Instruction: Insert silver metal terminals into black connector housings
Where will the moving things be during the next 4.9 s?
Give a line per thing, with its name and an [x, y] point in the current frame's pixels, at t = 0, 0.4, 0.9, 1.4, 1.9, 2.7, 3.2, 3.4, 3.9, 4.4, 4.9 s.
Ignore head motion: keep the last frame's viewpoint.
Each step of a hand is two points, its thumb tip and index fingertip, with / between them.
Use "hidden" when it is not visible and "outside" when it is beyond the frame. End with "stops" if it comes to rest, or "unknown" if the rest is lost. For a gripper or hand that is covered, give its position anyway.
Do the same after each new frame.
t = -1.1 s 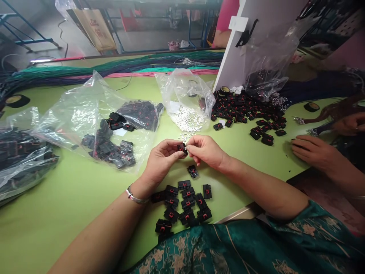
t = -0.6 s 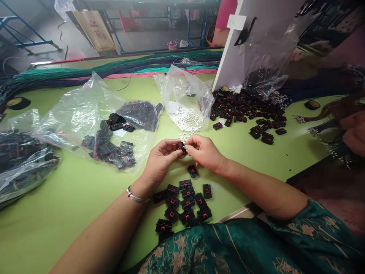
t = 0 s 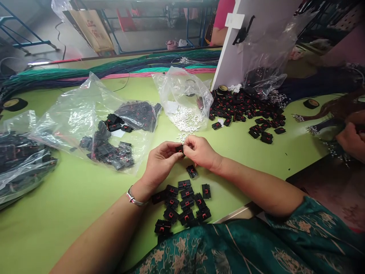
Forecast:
black connector housing with red clip: [180, 150] [181, 148] [182, 152] [182, 150] [180, 148] [183, 165] [184, 177] [184, 176] [185, 176] [186, 172] [186, 172]
left hand: [186, 154]/[182, 147] [184, 152]/[179, 144] [187, 156]/[183, 149] [184, 154]/[181, 146] [181, 152]/[178, 143] [124, 131]/[128, 129] unknown
right hand: [183, 150]/[186, 151] [183, 148]/[185, 149] [186, 153]/[189, 153] [185, 152]/[187, 151] [184, 143]/[186, 150] [183, 167]/[188, 167] [181, 173]/[185, 175] [182, 172]/[185, 174] [183, 172]/[187, 175] [198, 136]/[199, 140] [194, 147]/[193, 148]

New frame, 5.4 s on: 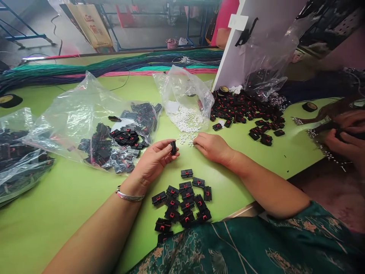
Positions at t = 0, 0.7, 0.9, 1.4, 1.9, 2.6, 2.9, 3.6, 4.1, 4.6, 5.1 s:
black connector housing with red clip: [173, 148] [173, 147] [174, 147] [177, 150] [177, 150] [177, 150] [177, 150] [170, 144] [171, 144] [181, 151] [181, 151]
left hand: [174, 146]/[176, 141] [174, 145]/[176, 140] [175, 146]/[177, 140] [179, 150]/[180, 143] [179, 149]/[178, 144] [178, 148]/[178, 143] [179, 148]/[178, 143] [170, 143]/[169, 138] [172, 144]/[171, 138] [180, 151]/[182, 143] [181, 152]/[182, 144]
right hand: [195, 144]/[195, 146] [192, 144]/[190, 146] [190, 146]/[189, 147] [184, 150]/[183, 150] [183, 150]/[183, 152] [184, 147]/[184, 151] [183, 149]/[182, 152] [198, 135]/[193, 135] [193, 144]/[193, 146] [185, 146]/[185, 148] [185, 149]/[184, 152]

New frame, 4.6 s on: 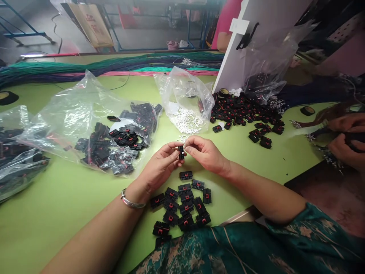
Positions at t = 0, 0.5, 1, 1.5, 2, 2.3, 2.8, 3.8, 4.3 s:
left hand: [180, 153]/[183, 145] [181, 153]/[182, 146] [182, 155]/[182, 148] [184, 154]/[182, 146] [183, 153]/[181, 147] [184, 155]/[182, 148] [182, 154]/[182, 147] [184, 155]/[182, 148] [187, 157]/[185, 151]
right hand: [186, 148]/[185, 150] [185, 151]/[184, 153] [182, 152]/[185, 151] [183, 152]/[186, 154] [184, 150]/[186, 154] [184, 154]/[187, 156] [184, 151]/[186, 154] [184, 153]/[187, 154] [185, 159]/[189, 157]

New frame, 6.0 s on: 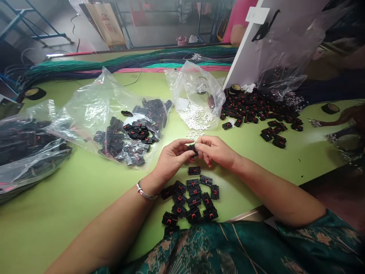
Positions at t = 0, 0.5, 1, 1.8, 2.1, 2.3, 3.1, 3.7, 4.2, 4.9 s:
black connector housing with red clip: [193, 148] [190, 170] [194, 167] stops
black connector housing with red clip: hidden hidden [156, 138] [187, 144] [189, 147] [190, 148] [188, 147] [181, 141] [182, 141] [186, 144]
left hand: [198, 153]/[195, 144] [160, 135]/[158, 128] [161, 141]/[157, 144] [186, 143]/[186, 140] [191, 152]/[192, 137] [192, 152]/[193, 140] [190, 149]/[188, 141] [183, 144]/[182, 134] [185, 144]/[184, 135] [188, 147]/[188, 138]
right hand: [193, 148]/[197, 152] [191, 168]/[199, 172] [209, 141]/[206, 145] [205, 143]/[203, 145] [199, 147]/[198, 150] [198, 147]/[198, 151] [195, 150]/[191, 150] [209, 135]/[205, 135] [203, 142]/[203, 143] [198, 151]/[194, 153]

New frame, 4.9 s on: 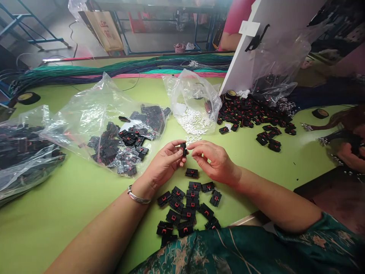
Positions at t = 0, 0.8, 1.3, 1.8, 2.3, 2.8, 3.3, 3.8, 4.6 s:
black connector housing with red clip: [184, 149] [183, 149] [188, 152] stops
left hand: [186, 152]/[185, 143] [184, 151]/[184, 142] [190, 156]/[190, 146] [191, 157]/[190, 148] [189, 157]/[189, 147] [192, 158]/[190, 149] [191, 157]/[189, 148] [193, 160]/[193, 152] [193, 158]/[192, 150]

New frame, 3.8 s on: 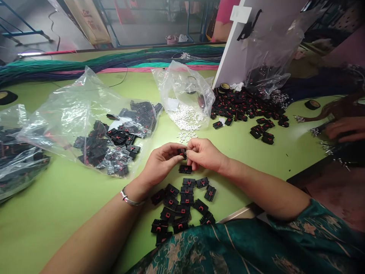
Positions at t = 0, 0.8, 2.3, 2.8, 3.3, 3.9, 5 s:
black connector housing with red clip: [182, 153] [182, 152] [178, 151] [185, 170] stops
black connector housing with red clip: hidden hidden hidden hidden [135, 142] [180, 150] [181, 154]
left hand: [186, 157]/[186, 149] [186, 155]/[185, 147] [181, 156]/[181, 142] [137, 150]/[132, 156] [130, 147]/[136, 144] [182, 155]/[183, 142] [182, 157]/[183, 147]
right hand: [186, 155]/[188, 155] [186, 154]/[189, 154] [180, 149]/[184, 155] [192, 148]/[196, 154] [193, 142]/[193, 145] [186, 148]/[186, 150] [180, 155]/[186, 154]

